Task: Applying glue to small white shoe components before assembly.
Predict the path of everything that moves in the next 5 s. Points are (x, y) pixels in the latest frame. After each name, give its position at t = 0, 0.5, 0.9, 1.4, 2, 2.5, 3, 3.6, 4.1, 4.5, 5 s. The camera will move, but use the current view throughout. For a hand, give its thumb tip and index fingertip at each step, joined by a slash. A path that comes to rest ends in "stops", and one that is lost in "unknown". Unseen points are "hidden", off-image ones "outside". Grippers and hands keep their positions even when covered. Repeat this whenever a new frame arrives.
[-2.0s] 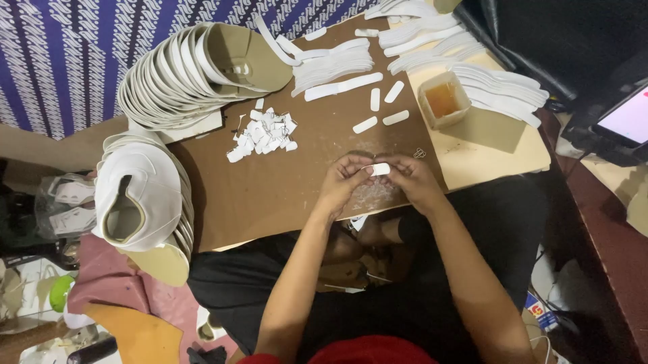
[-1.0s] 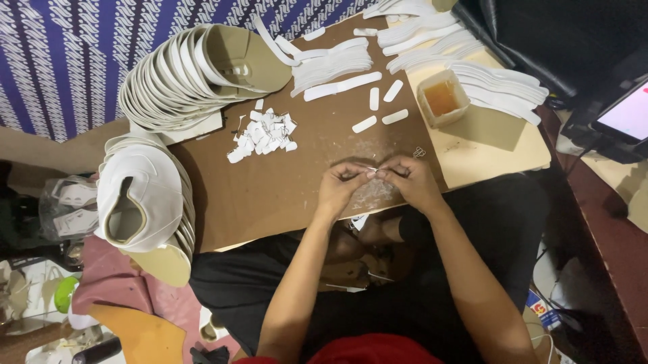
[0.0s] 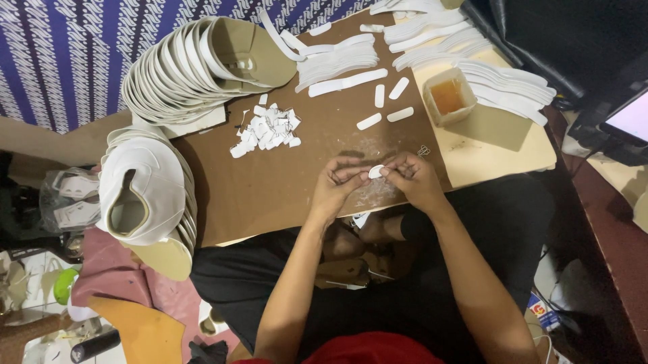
left hand: (369, 174)/(359, 159) (365, 171)/(363, 158) (362, 171)/(364, 161) (381, 181)/(374, 169) (370, 173)/(373, 170) (372, 176)/(374, 169) (365, 169)/(366, 161) (372, 177)/(376, 173) (367, 182)/(373, 181) (368, 182)/(373, 179) (374, 171)/(371, 167)
right hand: (386, 172)/(390, 169) (384, 172)/(385, 172) (384, 173)/(385, 171) (384, 172)/(391, 169) (386, 172)/(388, 169) (382, 173)/(382, 175) (383, 177)/(389, 175) (384, 175)/(390, 174) (384, 178)/(385, 178) (382, 173)/(382, 174) (372, 173)/(377, 164)

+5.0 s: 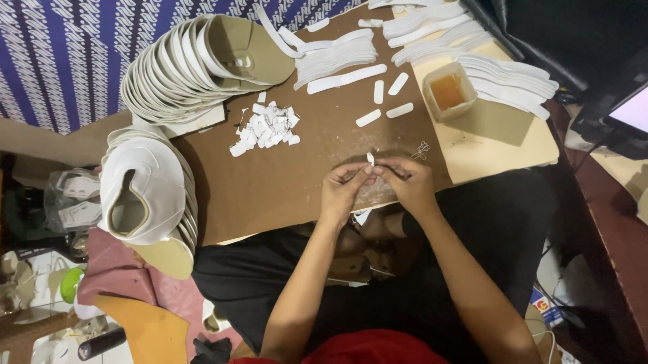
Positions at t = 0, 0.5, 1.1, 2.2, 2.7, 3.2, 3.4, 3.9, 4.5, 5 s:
small white strip with rounded ends: (371, 160) (373, 164) (372, 162) (377, 173) (377, 168) (380, 174) (382, 176) (382, 175) (378, 176) (377, 179)
left hand: (373, 167)/(371, 164) (368, 167)/(368, 164) (358, 167)/(358, 166) (376, 174)/(373, 166) (368, 170)/(369, 168) (370, 174)/(371, 172) (377, 183)/(372, 177) (376, 179)/(368, 171) (376, 177)/(373, 166) (373, 180)/(367, 165)
right hand: (371, 170)/(376, 160) (381, 170)/(379, 161) (387, 164)/(396, 155) (380, 177)/(381, 172) (376, 177)/(382, 171) (384, 179)/(393, 175) (384, 182)/(394, 179) (386, 182)/(397, 178) (384, 182)/(391, 177) (381, 183)/(389, 165)

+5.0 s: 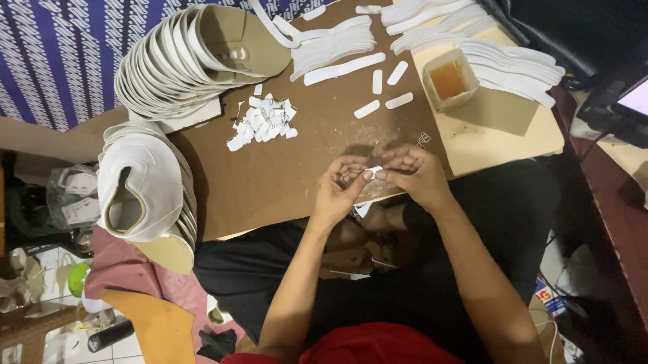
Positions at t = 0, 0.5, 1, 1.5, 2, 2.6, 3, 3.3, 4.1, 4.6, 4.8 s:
small white strip with rounded ends: (374, 173) (375, 170) (374, 172) (368, 174) (367, 169) (360, 175) (358, 172) (359, 171) hidden hidden hidden
left hand: (370, 173)/(364, 158) (370, 172)/(361, 160) (366, 174)/(369, 166) (358, 175)/(356, 164) (359, 173)/(359, 166) (351, 174)/(352, 169) (353, 175)/(352, 167) (356, 171)/(355, 168) (276, 126)/(277, 126) (362, 89)/(357, 90) (379, 84)/(367, 91)
right hand: (378, 176)/(386, 157) (372, 176)/(380, 152) (360, 186)/(369, 145) (358, 180)/(364, 154) (358, 178)/(364, 152) (352, 184)/(353, 153) (357, 174)/(359, 155) (357, 174)/(361, 151) (376, 164)/(380, 148) (388, 151)/(392, 144) (387, 156)/(391, 149)

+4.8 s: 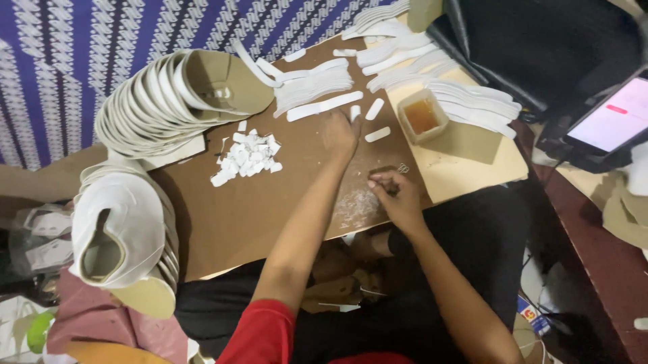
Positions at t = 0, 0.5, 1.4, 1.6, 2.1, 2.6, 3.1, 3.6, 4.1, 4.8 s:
small white strip with rounded ends: (354, 112) (368, 145) (434, 159) (418, 169) (398, 172) (395, 177) (394, 181) (391, 179) (387, 185) (369, 183)
left hand: (357, 116)/(346, 124) (353, 155)/(353, 152) (394, 176)/(390, 172) (390, 173)/(387, 171) (378, 175)/(377, 165) (375, 179)/(378, 168) (372, 180)/(367, 169) (370, 180)/(369, 170) (373, 181)/(371, 175) (371, 182)/(357, 167)
right hand: (368, 184)/(371, 177) (392, 166)/(403, 147) (430, 157)/(433, 150) (411, 167)/(413, 160) (387, 169)/(390, 163) (380, 176)/(385, 165) (372, 188)/(378, 166) (372, 187)/(380, 170) (370, 190)/(374, 176) (372, 189)/(377, 170)

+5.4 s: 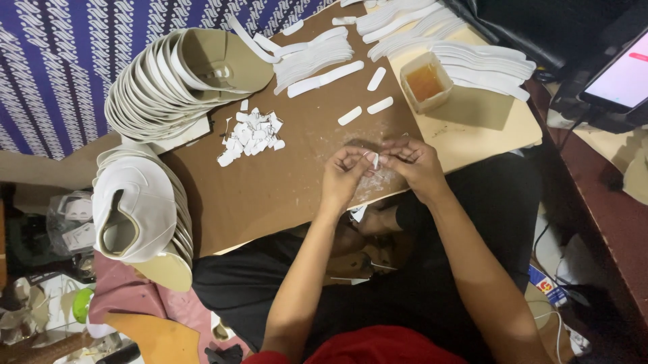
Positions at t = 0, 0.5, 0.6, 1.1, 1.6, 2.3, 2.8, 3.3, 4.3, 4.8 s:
small white strip with rounded ends: (375, 160) (377, 157) (377, 158) (372, 161) (372, 163) (373, 162) (377, 157) (374, 158) (351, 162) (352, 167)
left hand: (375, 155)/(370, 152) (393, 180)/(367, 144) (388, 178)/(369, 152) (365, 165)/(365, 157) (363, 167)/(362, 162) (368, 166)/(368, 161) (344, 153)/(340, 154) (375, 165)/(370, 158) (362, 161)/(359, 156) (366, 165)/(364, 165)
right hand: (380, 159)/(384, 146) (386, 159)/(399, 136) (386, 159)/(399, 136) (381, 162)/(395, 139) (382, 164)/(392, 148) (373, 162)/(376, 153) (378, 157)/(380, 152) (377, 160)/(380, 151) (362, 176)/(368, 151) (363, 172)/(364, 162)

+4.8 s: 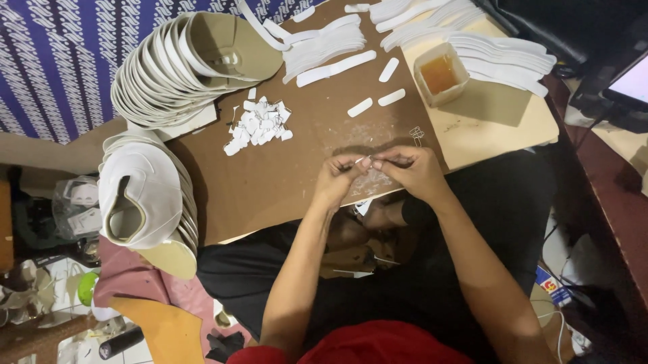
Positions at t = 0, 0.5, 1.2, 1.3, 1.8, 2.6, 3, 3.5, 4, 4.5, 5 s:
left hand: (376, 159)/(373, 158) (368, 160)/(370, 160) (375, 172)/(370, 173) (378, 172)/(372, 172) (359, 164)/(364, 177) (363, 167)/(360, 165) (361, 162)/(362, 161) (365, 162)/(361, 160) (362, 166)/(359, 163) (258, 127)/(255, 129) (361, 109)/(357, 103)
right hand: (373, 165)/(374, 156) (373, 165)/(372, 160) (375, 160)/(377, 166) (373, 163)/(377, 169) (371, 171)/(371, 154) (370, 163)/(373, 136) (369, 166)/(379, 139) (368, 165)/(376, 138) (363, 168)/(368, 146) (378, 149)/(381, 139) (402, 138)/(402, 135)

